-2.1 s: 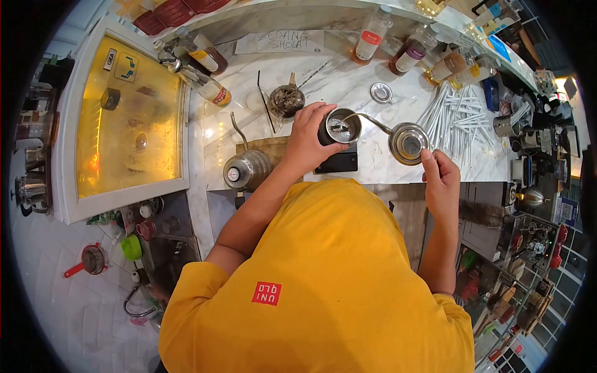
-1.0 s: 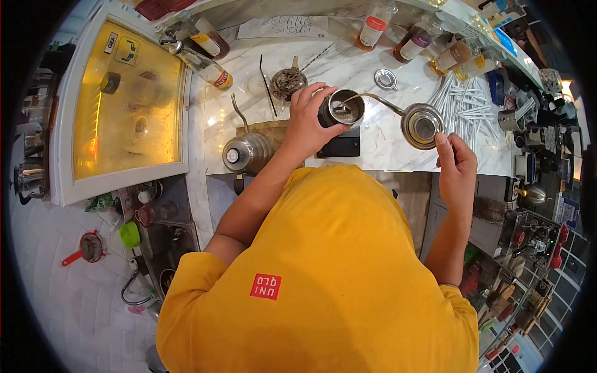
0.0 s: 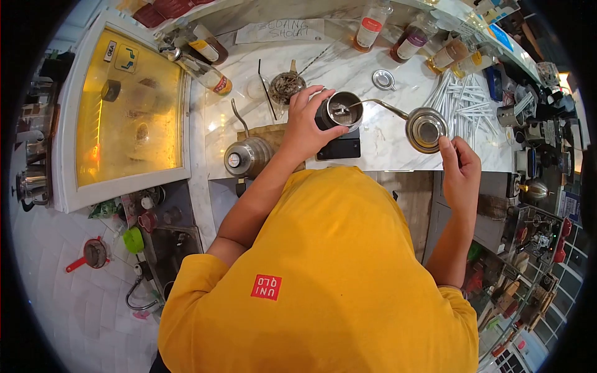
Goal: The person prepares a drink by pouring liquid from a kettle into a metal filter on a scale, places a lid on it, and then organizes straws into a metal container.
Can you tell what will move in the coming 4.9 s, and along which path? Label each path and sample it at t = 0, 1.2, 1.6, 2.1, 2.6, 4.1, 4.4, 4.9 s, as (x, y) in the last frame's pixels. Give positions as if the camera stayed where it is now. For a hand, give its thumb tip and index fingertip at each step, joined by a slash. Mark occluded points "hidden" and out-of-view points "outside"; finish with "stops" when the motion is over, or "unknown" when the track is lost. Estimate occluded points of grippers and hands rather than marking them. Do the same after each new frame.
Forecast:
small steel gooseneck kettle: (426, 130) (416, 134) (417, 123) (428, 131) (423, 126) (422, 155) (423, 152) (430, 154)
right hand: (442, 138)/(448, 162) (430, 140)/(441, 165) (433, 131)/(442, 155) (443, 137)/(452, 162) (439, 133)/(448, 159) (436, 165)/(438, 193) (437, 163)/(439, 191) (444, 166)/(444, 194)

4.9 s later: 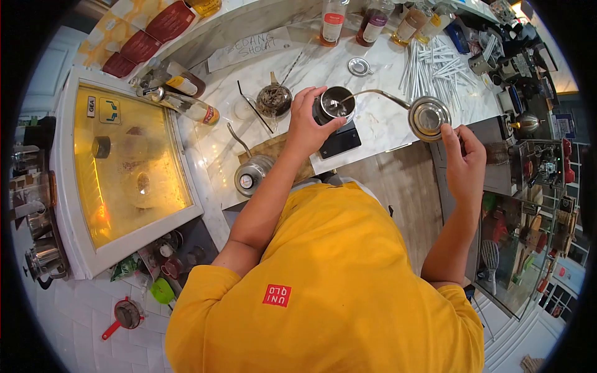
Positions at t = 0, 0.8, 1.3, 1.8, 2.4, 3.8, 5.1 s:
small steel gooseneck kettle: (429, 118) (428, 116) (416, 115) (417, 98) (407, 107) (405, 106) (395, 102)
right hand: (445, 125)/(452, 150) (441, 124)/(453, 147) (428, 122)/(442, 140) (429, 104)/(442, 122) (419, 113)/(434, 128) (419, 107)/(432, 126) (409, 99)/(421, 119)

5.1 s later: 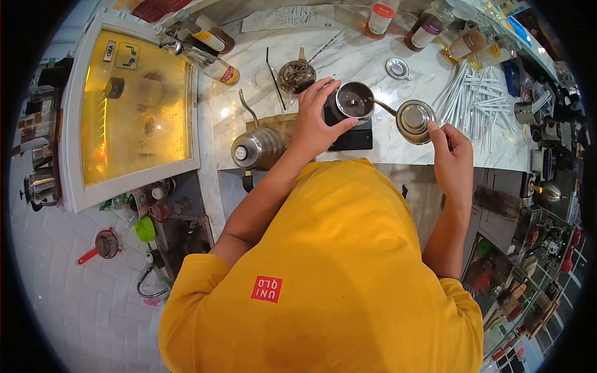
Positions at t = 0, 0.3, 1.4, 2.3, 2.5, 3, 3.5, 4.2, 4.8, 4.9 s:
small steel gooseneck kettle: (416, 121) (417, 122) (415, 117) (423, 129) (419, 133) (413, 124) (420, 126) (410, 118) (421, 129) (419, 132)
right hand: (432, 123)/(437, 150) (433, 124)/(438, 149) (430, 120)/(434, 144) (437, 134)/(442, 160) (433, 138)/(438, 165) (428, 129)/(437, 158) (434, 132)/(442, 158) (423, 122)/(433, 147) (433, 132)/(443, 159) (431, 135)/(440, 158)

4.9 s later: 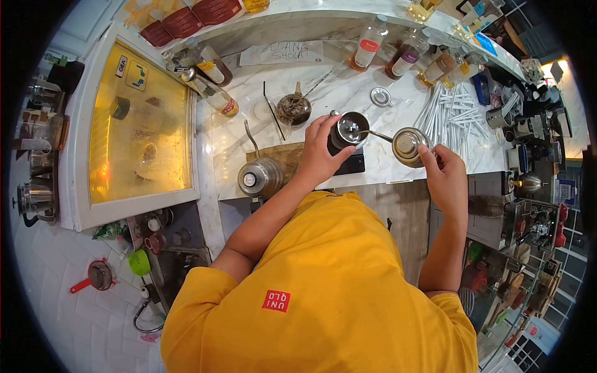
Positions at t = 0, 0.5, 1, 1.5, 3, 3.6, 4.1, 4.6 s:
small steel gooseneck kettle: (410, 147) (408, 135) (407, 144) (411, 134) (402, 128) (407, 130) (412, 132) (408, 127)
right hand: (421, 148)/(429, 166) (419, 135)/(428, 154) (417, 143)/(425, 159) (422, 134)/(429, 152) (411, 129)/(418, 141) (415, 131)/(421, 140) (420, 133)/(425, 142) (417, 128)/(424, 137)

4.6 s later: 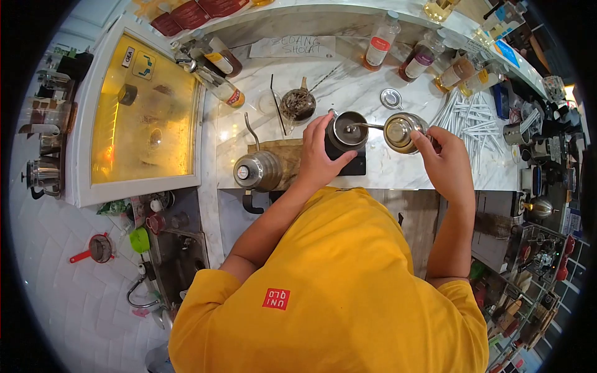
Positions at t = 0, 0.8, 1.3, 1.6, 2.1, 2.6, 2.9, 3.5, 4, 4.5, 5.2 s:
small steel gooseneck kettle: (406, 132) (409, 133) (403, 136) (412, 138) (403, 135) (405, 145) (406, 134) (403, 142) (414, 141) (406, 139) (408, 145)
right hand: (414, 135)/(423, 146) (417, 135)/(425, 146) (412, 138)/(421, 149) (420, 140)/(428, 153) (411, 137)/(421, 149) (413, 147)/(422, 159) (415, 137)/(423, 151) (410, 144)/(421, 159) (420, 142)/(433, 162) (414, 143)/(424, 158) (416, 146)/(430, 166)

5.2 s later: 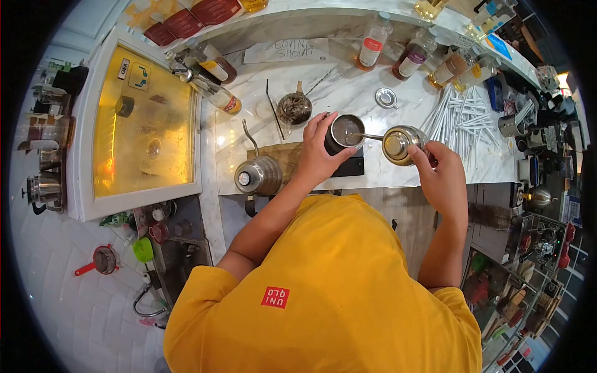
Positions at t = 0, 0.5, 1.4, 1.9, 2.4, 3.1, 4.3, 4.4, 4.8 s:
right hand: (412, 147)/(426, 165) (418, 149)/(429, 166) (415, 159)/(426, 177) (418, 149)/(429, 168) (410, 154)/(420, 170) (414, 157)/(424, 174) (410, 152)/(418, 168) (412, 148)/(421, 169) (418, 154)/(425, 172)

